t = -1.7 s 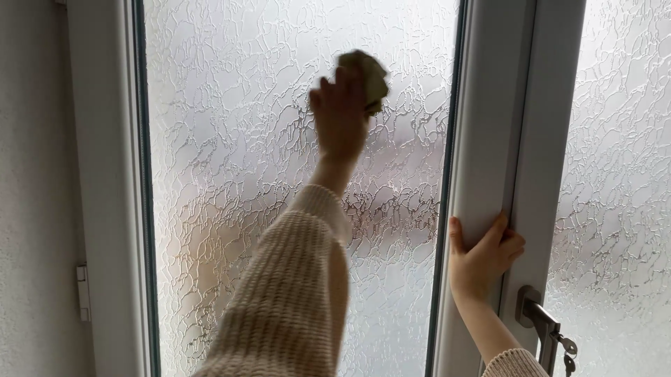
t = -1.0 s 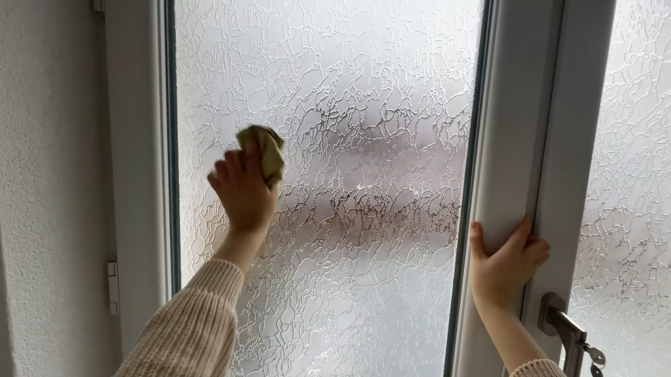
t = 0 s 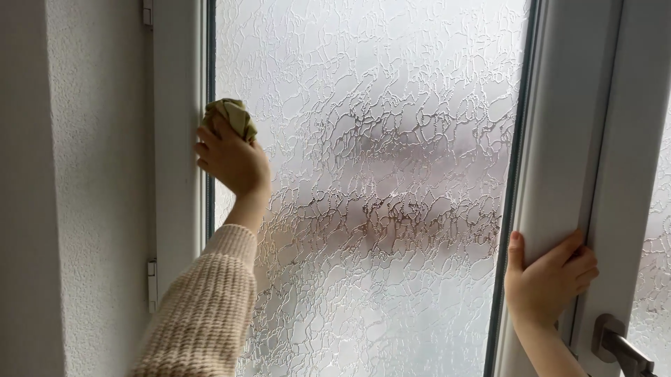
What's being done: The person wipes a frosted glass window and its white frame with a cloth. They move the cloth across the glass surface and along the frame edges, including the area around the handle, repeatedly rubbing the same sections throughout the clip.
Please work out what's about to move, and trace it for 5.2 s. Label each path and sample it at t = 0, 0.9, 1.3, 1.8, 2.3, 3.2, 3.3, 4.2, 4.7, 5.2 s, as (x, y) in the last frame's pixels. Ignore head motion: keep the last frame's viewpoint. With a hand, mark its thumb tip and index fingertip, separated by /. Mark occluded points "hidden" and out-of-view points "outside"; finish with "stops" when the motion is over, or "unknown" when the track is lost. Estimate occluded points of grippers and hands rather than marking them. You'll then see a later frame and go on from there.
yellow-green cleaning cloth: (230, 119) (270, 187) (401, 225) (281, 257) (434, 306) (367, 368) outside (312, 355) outside (476, 256)
left hand: (248, 136)/(216, 118) (279, 200)/(256, 172) (431, 243)/(380, 211) (288, 270)/(268, 245) (430, 313)/(411, 290) (373, 374)/(345, 354) outside/(413, 367) (320, 365)/(300, 356) outside (455, 250)/(469, 243)

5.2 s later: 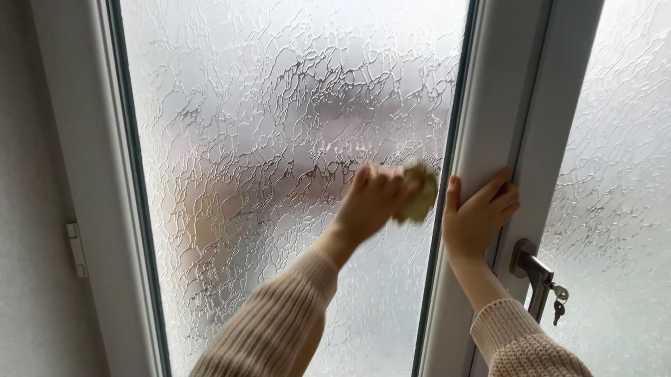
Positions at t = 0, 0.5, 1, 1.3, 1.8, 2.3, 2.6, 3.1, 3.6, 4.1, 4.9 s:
yellow-green cleaning cloth: (415, 193) (434, 189) (428, 194) (491, 222) (508, 156) (529, 51) (494, 209) (525, 67) (507, 197) (530, 70) (454, 268)
left hand: (397, 188)/(410, 181) (416, 199)/(434, 177) (417, 209)/(424, 178) (472, 228)/(502, 205) (483, 168)/(512, 137) (505, 55)/(529, 21) (481, 212)/(498, 200) (497, 68)/(529, 36) (488, 197)/(513, 184) (504, 79)/(538, 43) (446, 279)/(449, 256)
right hand: (456, 178)/(508, 169) (460, 181)/(504, 169) (474, 256)/(486, 256) (475, 261)/(478, 264) (472, 261)/(481, 275) (472, 259)/(481, 272) (476, 261)/(475, 267) (473, 257)/(480, 271) (478, 260)/(489, 276) (476, 256)/(484, 273) (517, 290)/(507, 283)

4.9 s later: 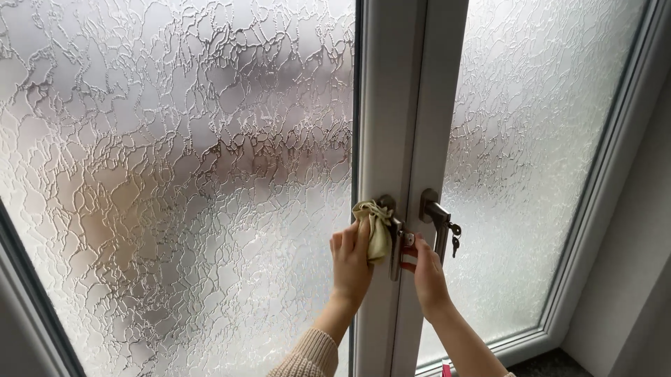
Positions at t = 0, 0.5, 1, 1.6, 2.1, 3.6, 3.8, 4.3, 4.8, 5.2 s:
yellow-green cleaning cloth: (374, 229) (372, 253) (374, 335) outside (216, 324) outside outside outside outside outside
left hand: (369, 241)/(368, 219) (380, 254)/(397, 239) (376, 344)/(396, 327) outside (135, 296)/(156, 285) (59, 239)/outside (61, 244)/outside (71, 243)/outside (36, 246)/outside outside
right hand: (424, 241)/(419, 235) (423, 251)/(403, 244) (405, 326)/(399, 323) outside/(377, 362) (217, 321)/(228, 300) outside outside outside outside outside

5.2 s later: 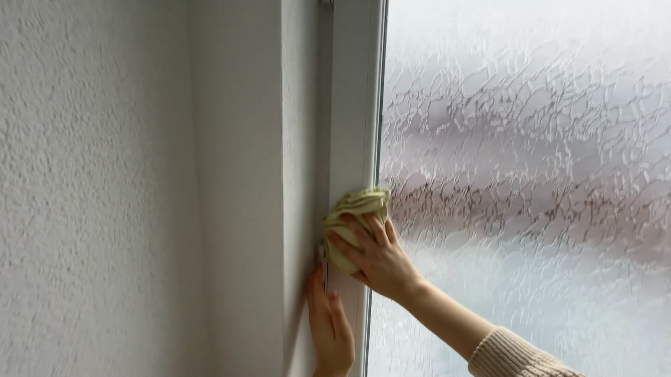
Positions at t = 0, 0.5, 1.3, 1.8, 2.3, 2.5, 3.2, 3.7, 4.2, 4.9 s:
yellow-green cleaning cloth: (355, 228) (361, 334) outside (375, 289) (378, 353) outside outside outside outside (379, 268)
left hand: (332, 294)/(322, 265) (338, 313)/(323, 292) outside/(324, 357) (346, 356)/(322, 338) (343, 374)/(321, 350) outside/(321, 374) outside outside outside (341, 265)/(328, 239)
right hand: (345, 267)/(329, 235) (368, 361)/(340, 355) outside (372, 309)/(358, 283) (361, 376)/(362, 345) outside outside outside unknown

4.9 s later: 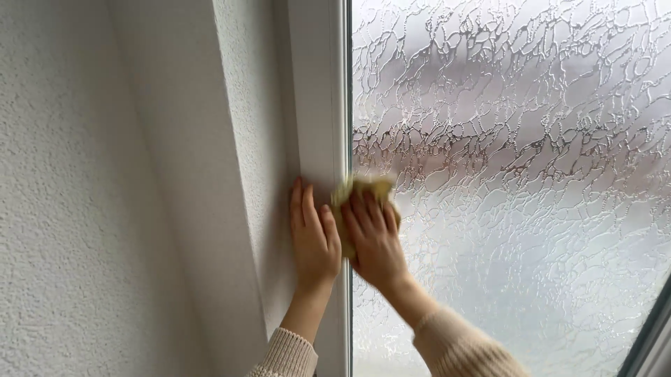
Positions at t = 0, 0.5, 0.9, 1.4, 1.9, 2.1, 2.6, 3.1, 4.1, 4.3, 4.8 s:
yellow-green cleaning cloth: (363, 209) (373, 170) outside (334, 103) outside outside (386, 36) outside outside outside outside
left hand: (323, 208)/(309, 184) (329, 148)/(303, 123) (336, 150)/(302, 114) (349, 159)/(303, 121) (347, 153)/(303, 123) (347, 154)/(300, 127) (349, 161)/(308, 135) (348, 121)/(316, 89) outside outside outside
right hand: (353, 243)/(340, 204) (368, 189)/(346, 169) (361, 24)/outside (331, 131)/(312, 89) outside (320, 40)/outside (393, 70)/(364, 39) outside outside outside outside

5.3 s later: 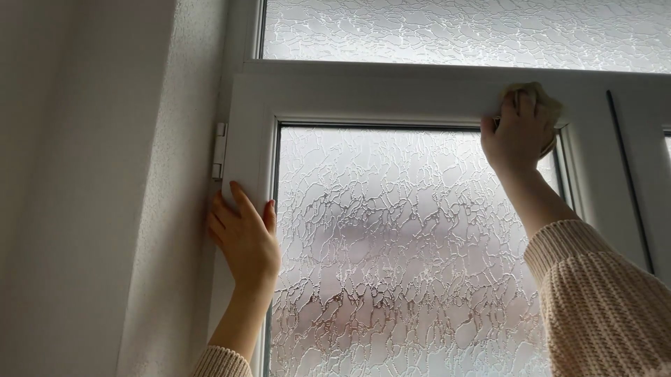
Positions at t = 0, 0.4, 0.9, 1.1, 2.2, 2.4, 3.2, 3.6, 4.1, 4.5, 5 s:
yellow-green cleaning cloth: (529, 115) (322, 106) (403, 103) (490, 107) outside outside (363, 264) (489, 298) (387, 216) (360, 333) outside
left hand: (269, 202)/(231, 186) (268, 204)/(230, 187) (262, 201)/(214, 187) (262, 207)/(214, 193) (249, 339)/(202, 331) (253, 352)/(206, 340) outside/(210, 358) outside/(211, 361) outside/(215, 357) outside outside
right hand: (490, 118)/(506, 95) (294, 130)/(294, 109) (376, 121)/(377, 90) (460, 119)/(470, 92) outside outside (331, 284)/(337, 249) (469, 323)/(456, 291) (366, 233)/(368, 214) (351, 373)/(338, 363) outside

